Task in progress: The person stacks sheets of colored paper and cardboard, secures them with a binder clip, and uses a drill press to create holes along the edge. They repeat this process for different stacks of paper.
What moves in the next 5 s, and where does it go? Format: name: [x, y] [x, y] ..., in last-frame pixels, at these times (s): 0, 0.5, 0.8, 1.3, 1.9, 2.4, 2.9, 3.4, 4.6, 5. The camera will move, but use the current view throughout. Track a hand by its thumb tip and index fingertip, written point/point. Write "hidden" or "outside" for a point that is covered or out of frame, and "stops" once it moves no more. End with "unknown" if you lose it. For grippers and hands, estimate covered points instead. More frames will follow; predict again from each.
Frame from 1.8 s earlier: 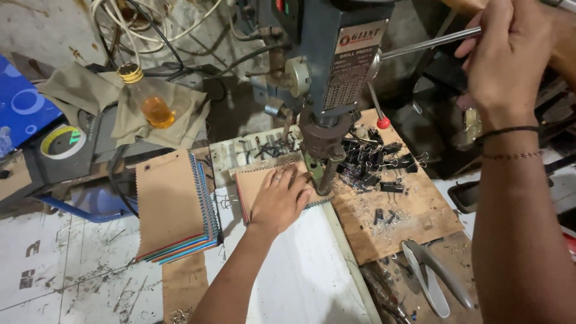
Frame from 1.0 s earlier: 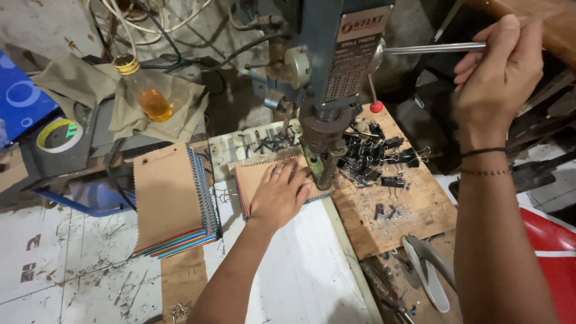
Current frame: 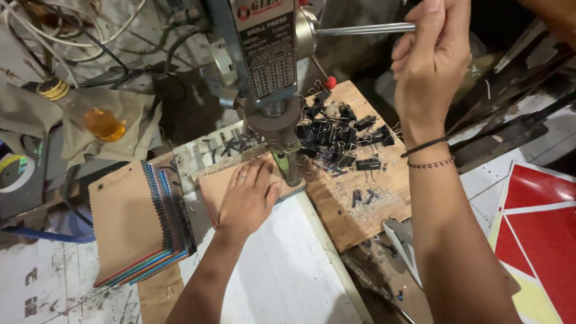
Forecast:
drill press feed handle with red knobs: [367, 29] [366, 31] [365, 33] [363, 34] [361, 36] [361, 37] [352, 26] [339, 32] [355, 37] [354, 38]
right hand: [436, 3]/[416, 15] [435, 8]/[417, 20] [434, 9]/[416, 28] [434, 14]/[416, 31] [433, 17]/[415, 32] [433, 23]/[414, 35] [409, 18]/[393, 13] [352, 22]/[409, 54] [376, 16]/[398, 61] [379, 10]/[400, 57]

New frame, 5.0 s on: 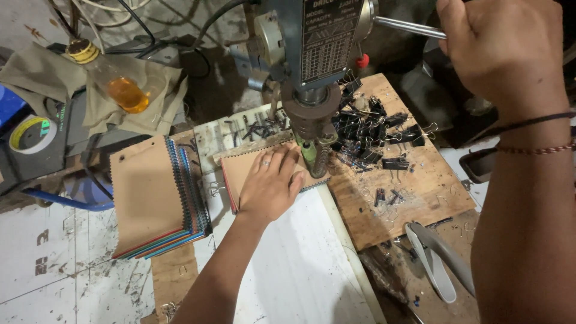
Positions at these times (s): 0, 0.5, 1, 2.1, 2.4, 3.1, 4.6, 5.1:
drill press feed handle with red knobs: [411, 27] [411, 30] [410, 34] [410, 38] [410, 38] [408, 42] [404, 48] [402, 50]
right hand: outside/[460, 53] [447, 5]/[464, 66] [451, 9]/[455, 71] [450, 16]/[443, 75] [449, 20]/[441, 73] [447, 26]/[434, 73] [440, 37]/[423, 76] [438, 41]/[418, 79]

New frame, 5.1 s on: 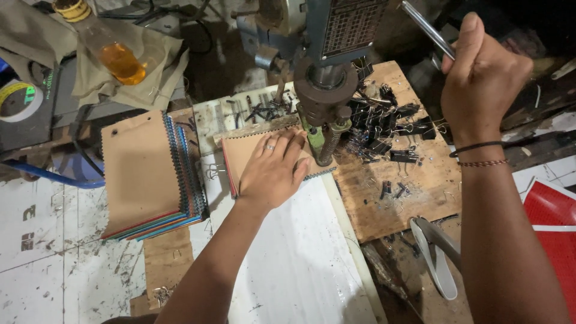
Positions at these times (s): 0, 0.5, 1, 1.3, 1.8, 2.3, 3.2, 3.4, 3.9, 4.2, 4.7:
drill press feed handle with red knobs: [430, 30] [428, 31] [427, 32] [426, 32] [428, 32] [433, 33] [433, 35] [430, 35] [425, 37] stops
right hand: [474, 21]/[443, 64] [471, 24]/[437, 69] [468, 29]/[436, 70] [467, 32]/[435, 68] [464, 34]/[436, 64] [468, 37]/[440, 70] [465, 39]/[437, 70] [457, 44]/[432, 72] [457, 44]/[422, 71] [452, 47]/[420, 71] [447, 50]/[418, 73]

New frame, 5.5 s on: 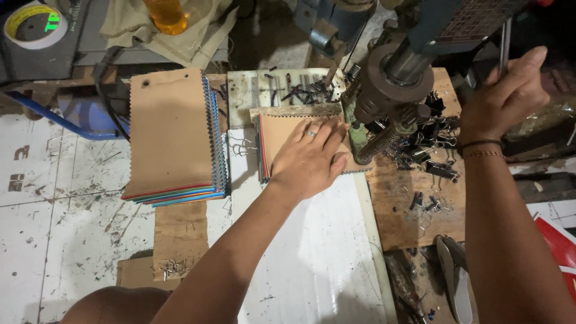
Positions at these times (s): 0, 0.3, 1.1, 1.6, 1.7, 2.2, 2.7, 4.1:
drill press feed handle with red knobs: [505, 46] [504, 45] [506, 47] [497, 48] [497, 49] [495, 48] [491, 48] [478, 51]
right hand: [537, 60]/[484, 81] [535, 59]/[482, 85] [531, 50]/[490, 90] [512, 43]/[494, 83] [512, 43]/[491, 83] [508, 39]/[494, 74] [510, 37]/[495, 74] [506, 38]/[489, 61]

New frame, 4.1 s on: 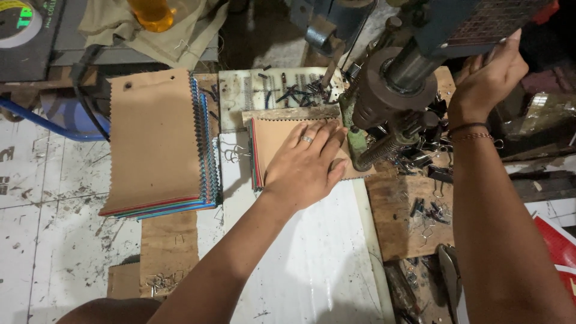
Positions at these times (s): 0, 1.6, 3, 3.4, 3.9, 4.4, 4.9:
clipped stack of tan and colored sheets: [309, 152] [309, 152] [310, 166] [329, 303] [315, 304] [314, 311] [313, 312]
screwdriver with brown handle: [414, 310] [414, 310] [414, 310] [414, 310] outside outside outside
left hand: [347, 161]/[344, 129] [354, 162]/[349, 133] [291, 207]/[305, 194] outside/[326, 299] [374, 297]/[346, 269] [385, 307]/[365, 261] [385, 310]/[372, 275]

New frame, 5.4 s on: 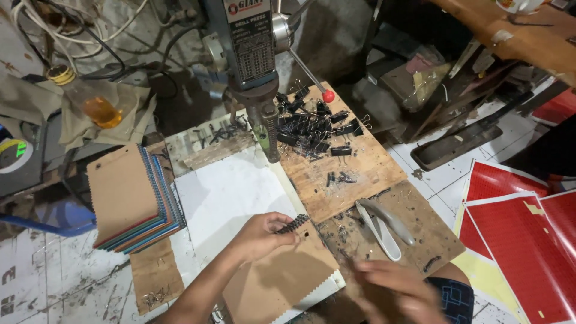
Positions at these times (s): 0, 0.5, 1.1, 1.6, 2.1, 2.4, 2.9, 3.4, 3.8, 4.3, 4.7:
clipped stack of tan and colored sheets: [279, 274] [279, 274] [279, 272] [268, 227] [266, 251] [268, 257] [271, 259] [268, 253] [267, 239] [242, 175] [240, 168]
screwdriver with brown handle: [348, 265] [341, 249] [360, 241] [360, 241] [360, 241] [360, 241] [360, 241] [360, 241] [360, 241] hidden hidden
left hand: [297, 238]/[294, 224] [298, 238]/[294, 222] [289, 251]/[272, 250] [242, 264]/[226, 237] [240, 308]/[236, 286] [219, 284]/[208, 260] [226, 281]/[204, 260] [234, 289]/[221, 296] [226, 270]/[218, 269] [209, 201]/[203, 200] [203, 191]/[200, 189]
right hand: [369, 304]/[379, 277] [334, 228]/[325, 209] [302, 235]/[296, 220] [305, 213]/[295, 190] [320, 261]/[313, 249] [317, 269]/[311, 244] [326, 262]/[313, 240] [307, 228]/[309, 225] [307, 216]/[307, 226] [281, 150]/[278, 150] [278, 143]/[273, 146]

